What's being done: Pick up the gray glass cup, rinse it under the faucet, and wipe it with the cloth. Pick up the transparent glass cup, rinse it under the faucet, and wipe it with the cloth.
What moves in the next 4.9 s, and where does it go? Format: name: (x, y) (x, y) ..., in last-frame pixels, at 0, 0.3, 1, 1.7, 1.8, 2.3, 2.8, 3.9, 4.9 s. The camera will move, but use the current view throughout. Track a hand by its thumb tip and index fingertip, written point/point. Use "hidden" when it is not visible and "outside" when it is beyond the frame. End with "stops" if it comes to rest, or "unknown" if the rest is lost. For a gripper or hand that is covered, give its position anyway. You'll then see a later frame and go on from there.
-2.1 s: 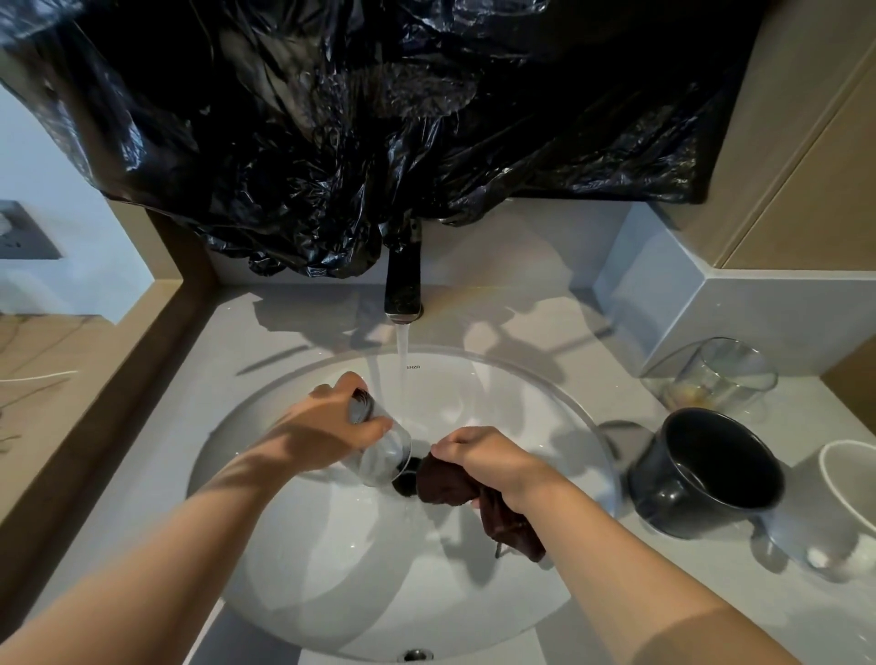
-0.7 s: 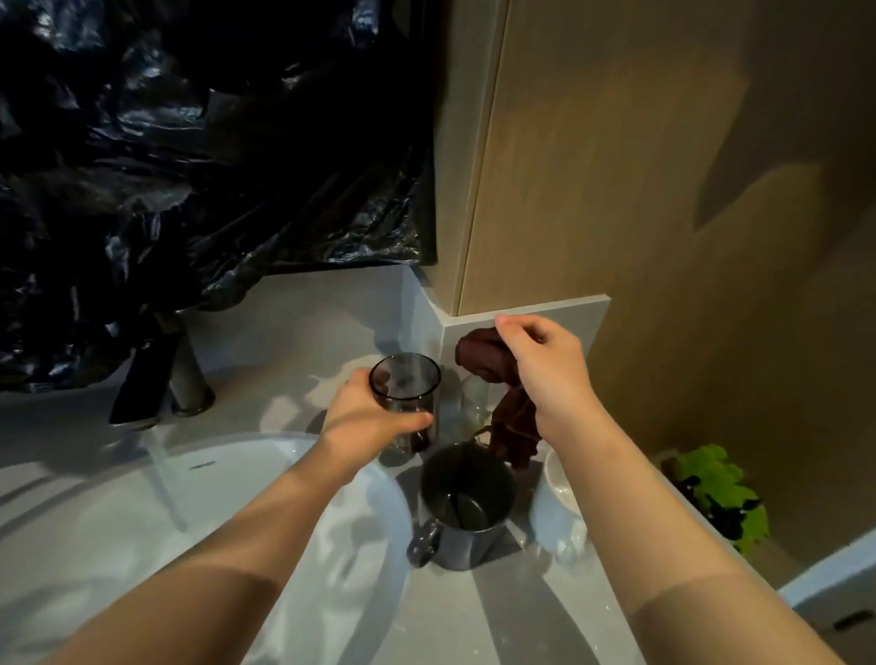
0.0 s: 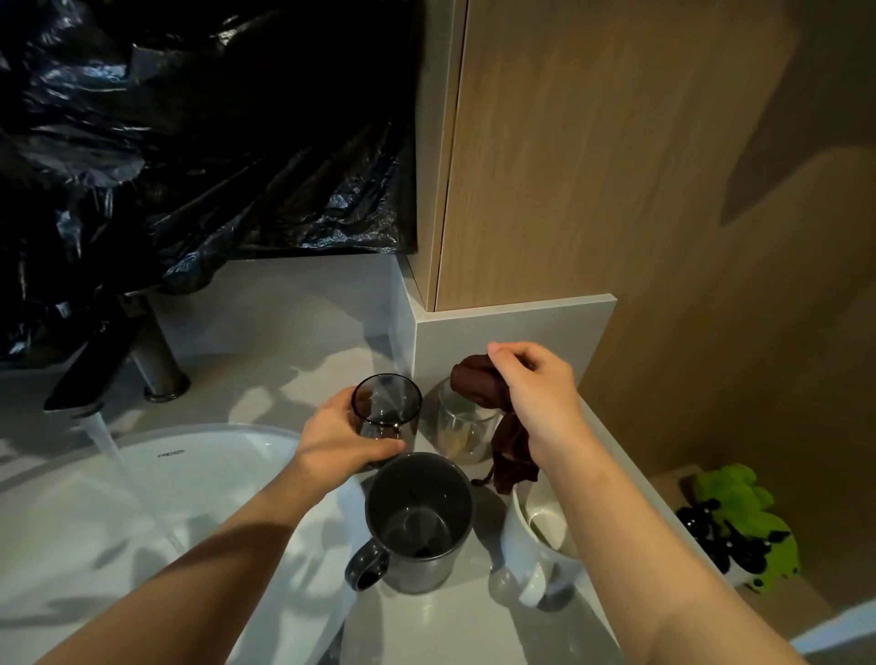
transparent glass cup: (465, 421) (465, 421) (465, 421) (474, 408) (478, 392) (288, 398) (126, 514) (91, 572) (116, 520)
dark brown cloth: (501, 414) (505, 417) (549, 404) (545, 406) (548, 395) (358, 388) (183, 521) (213, 538) (142, 465)
left hand: (406, 448)/(380, 397) (398, 447)/(370, 401) (488, 420)/(462, 359) (508, 413)/(460, 361) (515, 400)/(467, 338) (328, 404)/(274, 324) (150, 523)/(121, 452) (98, 517)/(118, 555) (101, 447)/(142, 472)
right hand: (489, 337)/(485, 342) (494, 342)/(488, 346) (538, 340)/(531, 351) (537, 346)/(530, 353) (547, 329)/(540, 336) (348, 296)/(341, 303) (173, 448)/(168, 463) (215, 472)/(208, 489) (95, 489)/(91, 462)

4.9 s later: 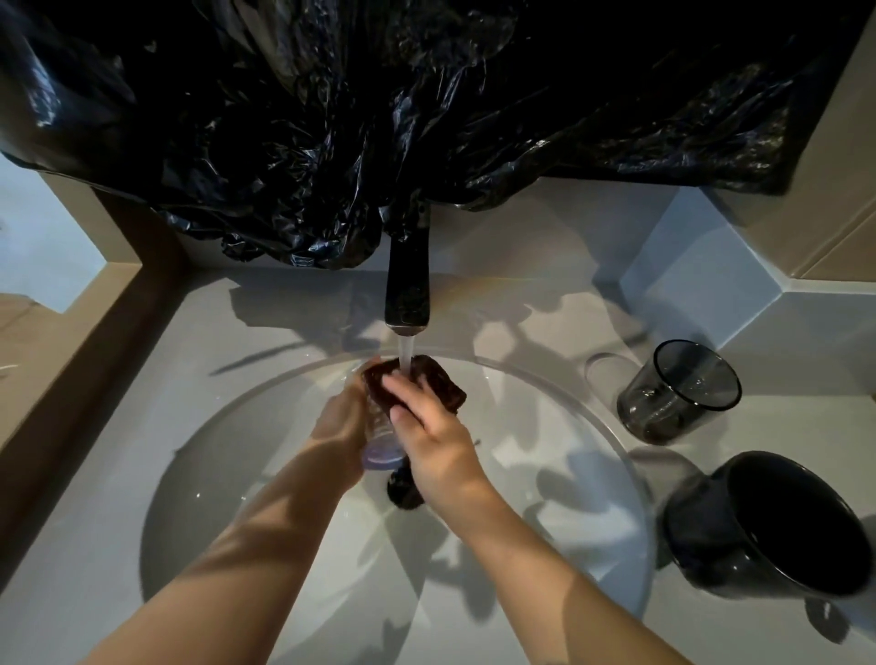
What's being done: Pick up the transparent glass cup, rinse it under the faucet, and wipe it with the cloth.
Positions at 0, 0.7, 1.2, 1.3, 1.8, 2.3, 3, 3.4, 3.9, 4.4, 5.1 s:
transparent glass cup: (382, 428) (393, 431) (372, 417) (387, 435) (385, 424) (400, 419) (385, 416) (385, 412) (398, 425) (381, 429) (390, 420)
dark brown cloth: (422, 387) (422, 445) (384, 459) (406, 447) (409, 448) (428, 436) (401, 433) (406, 431) (420, 449) (396, 464) (421, 443)
left hand: (378, 358)/(400, 387) (408, 353)/(405, 384) (388, 350)/(388, 383) (393, 365)/(401, 386) (383, 367)/(406, 375) (376, 368)/(427, 387) (377, 358)/(409, 382) (371, 357)/(412, 379) (382, 367)/(427, 401) (387, 366)/(417, 387) (402, 367)/(396, 380)
right hand: (387, 402)/(375, 372) (411, 354)/(396, 336) (397, 388)/(403, 351) (412, 367)/(400, 343) (411, 366)/(399, 339) (425, 354)/(394, 366) (409, 368)/(405, 342) (418, 360)/(411, 334) (430, 356)/(381, 383) (406, 386)/(416, 354) (414, 360)/(388, 362)

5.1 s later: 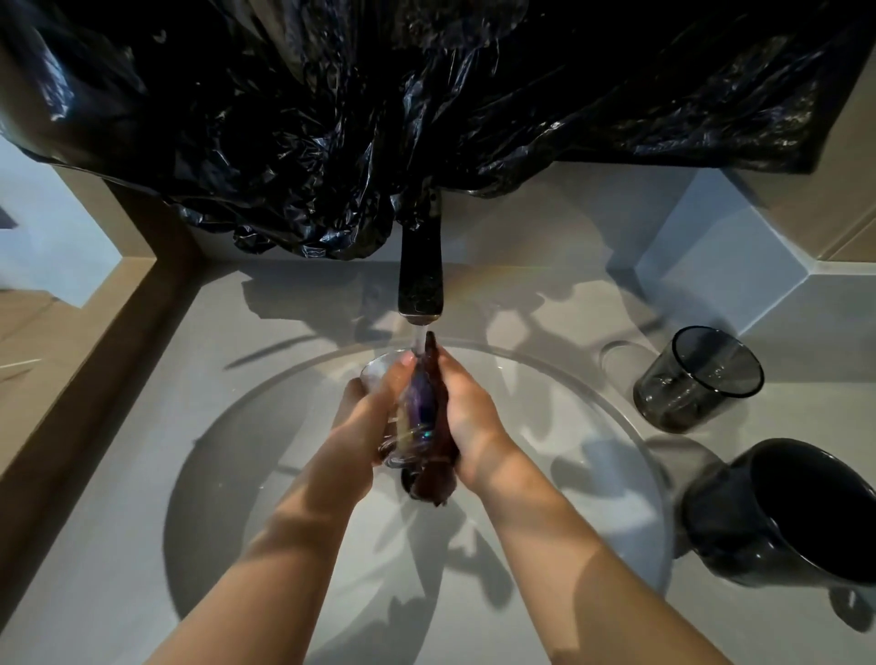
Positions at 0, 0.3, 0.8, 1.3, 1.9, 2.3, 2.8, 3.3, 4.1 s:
transparent glass cup: (404, 410) (368, 390) (421, 396) (422, 401) (394, 430) (406, 404) (405, 419) (378, 425) (376, 421)
dark brown cloth: (435, 432) (394, 429) (424, 462) (433, 461) (419, 413) (435, 438) (447, 440) (396, 418) (438, 432)
left hand: (416, 357)/(409, 370) (379, 351)/(398, 373) (440, 371)/(405, 366) (437, 385)/(432, 383) (395, 380)/(418, 385) (392, 367)/(408, 382) (412, 376)/(409, 375) (398, 351)/(427, 381) (418, 353)/(449, 394)
right hand: (427, 350)/(401, 352) (389, 396)/(378, 362) (453, 370)/(411, 384) (435, 378)/(438, 375) (419, 378)/(408, 352) (446, 358)/(414, 377) (431, 357)/(434, 326) (405, 389)/(408, 353) (414, 412)/(409, 392)

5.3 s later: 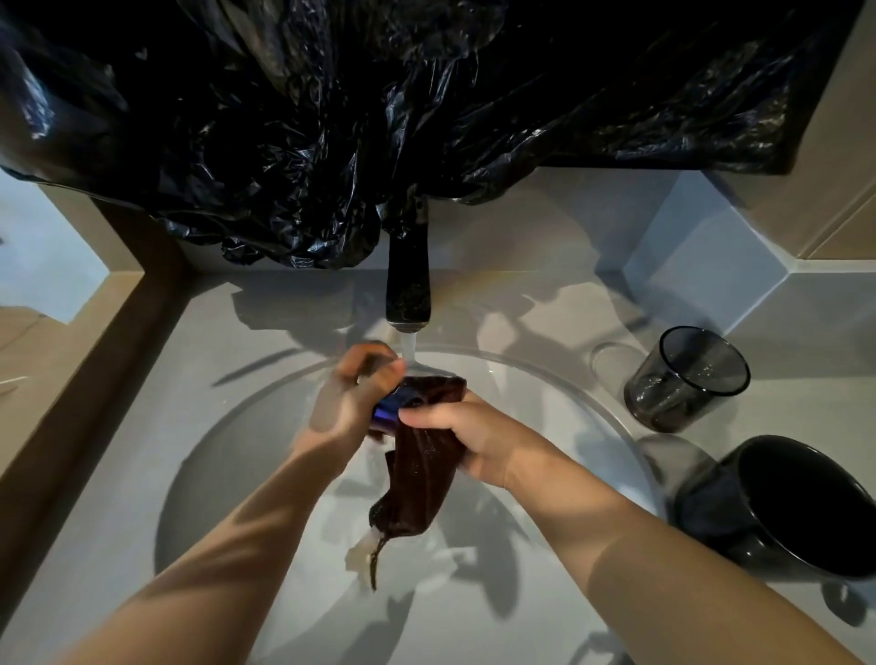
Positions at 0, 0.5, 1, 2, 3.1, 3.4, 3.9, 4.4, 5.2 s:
transparent glass cup: (389, 403) (391, 401) (393, 404) (389, 408) (399, 410) (392, 407) (397, 397) (392, 447) (412, 402)
dark brown cloth: (422, 459) (420, 452) (431, 447) (429, 447) (425, 441) (433, 461) (440, 437) (450, 417) (482, 408)
left hand: (409, 358)/(399, 357) (395, 337)/(400, 352) (397, 346)/(403, 366) (389, 356)/(390, 370) (384, 361)/(403, 390) (407, 378)/(407, 365) (438, 406)/(426, 375) (426, 419)/(433, 431) (445, 372)/(404, 380)
right hand: (390, 425)/(377, 400) (390, 425)/(374, 401) (394, 417)/(384, 401) (391, 414)/(380, 401) (409, 455)/(387, 413) (402, 423)/(388, 408) (439, 367)/(426, 391) (447, 347)/(447, 369) (470, 353)/(481, 358)

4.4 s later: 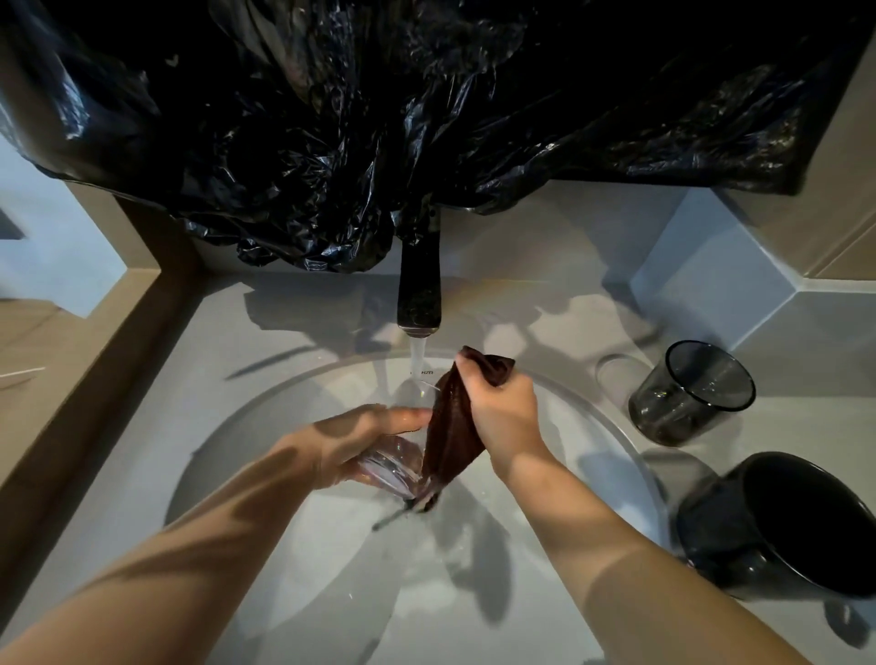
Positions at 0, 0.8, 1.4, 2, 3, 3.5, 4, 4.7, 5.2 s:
transparent glass cup: (397, 450) (418, 407) (428, 403) (412, 392) (370, 521) (364, 536) (364, 546) (373, 547) (375, 558)
dark brown cloth: (454, 422) (487, 414) (492, 428) (476, 400) (480, 542) (493, 578) (485, 586) (485, 616) (481, 628)
left hand: (432, 423)/(438, 436) (451, 377)/(410, 384) (432, 367)/(449, 391) (440, 417)/(401, 345) (362, 553)/(377, 481) (355, 557)/(379, 487) (358, 570)/(375, 498) (367, 573)/(380, 501) (386, 588)/(382, 499)
right hand: (454, 353)/(453, 375) (477, 360)/(487, 365) (482, 371)/(492, 378) (458, 346)/(473, 318) (462, 487)/(464, 465) (460, 535)/(478, 505) (458, 553)/(470, 521) (455, 574)/(465, 545) (472, 660)/(465, 588)

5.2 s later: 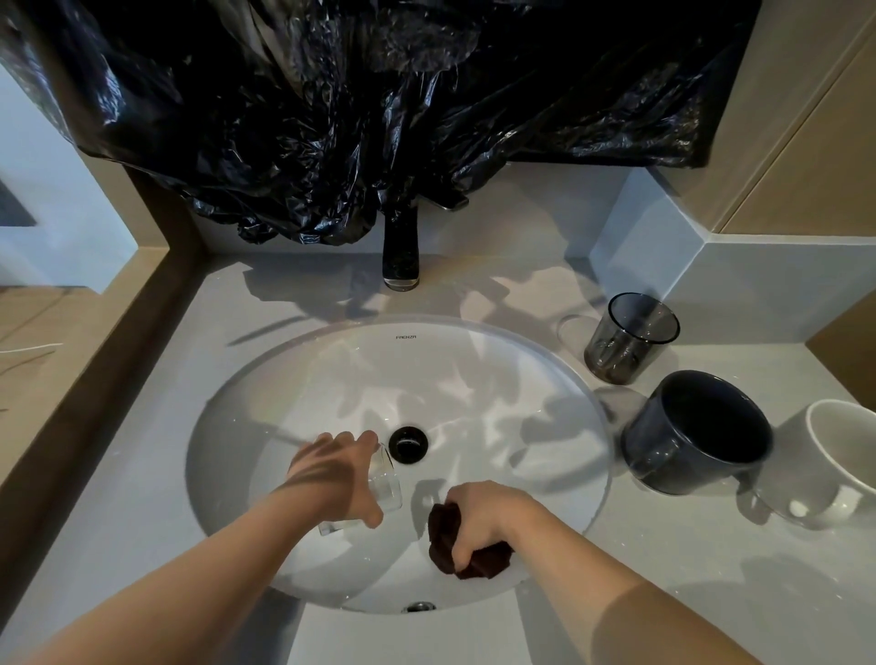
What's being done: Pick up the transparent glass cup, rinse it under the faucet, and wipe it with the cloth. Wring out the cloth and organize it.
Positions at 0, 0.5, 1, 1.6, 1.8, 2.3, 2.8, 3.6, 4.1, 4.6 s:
transparent glass cup: (370, 488) (369, 425) (432, 383) (739, 583) (783, 584) (753, 532) (762, 552) stops
dark brown cloth: (463, 544) (454, 433) (514, 424) (803, 601) (874, 637) outside (817, 587) (389, 411) (434, 405) (414, 353)
left hand: (379, 511)/(374, 443) (408, 432)/(375, 382) (464, 405)/(426, 334) (810, 636)/(706, 499) (864, 648)/(730, 493) (805, 576)/(697, 463) (742, 481)/(760, 470) (394, 358)/(403, 344) (453, 344)/(444, 328) (391, 312)/(402, 284)
right hand: (455, 566)/(449, 517) (449, 417)/(452, 405) (518, 364)/(518, 384) (793, 519)/(796, 540) (873, 560)/(873, 579) outside (850, 510)/(810, 483) (430, 361)/(413, 348) (453, 321)/(451, 314) (396, 408)/(399, 353)

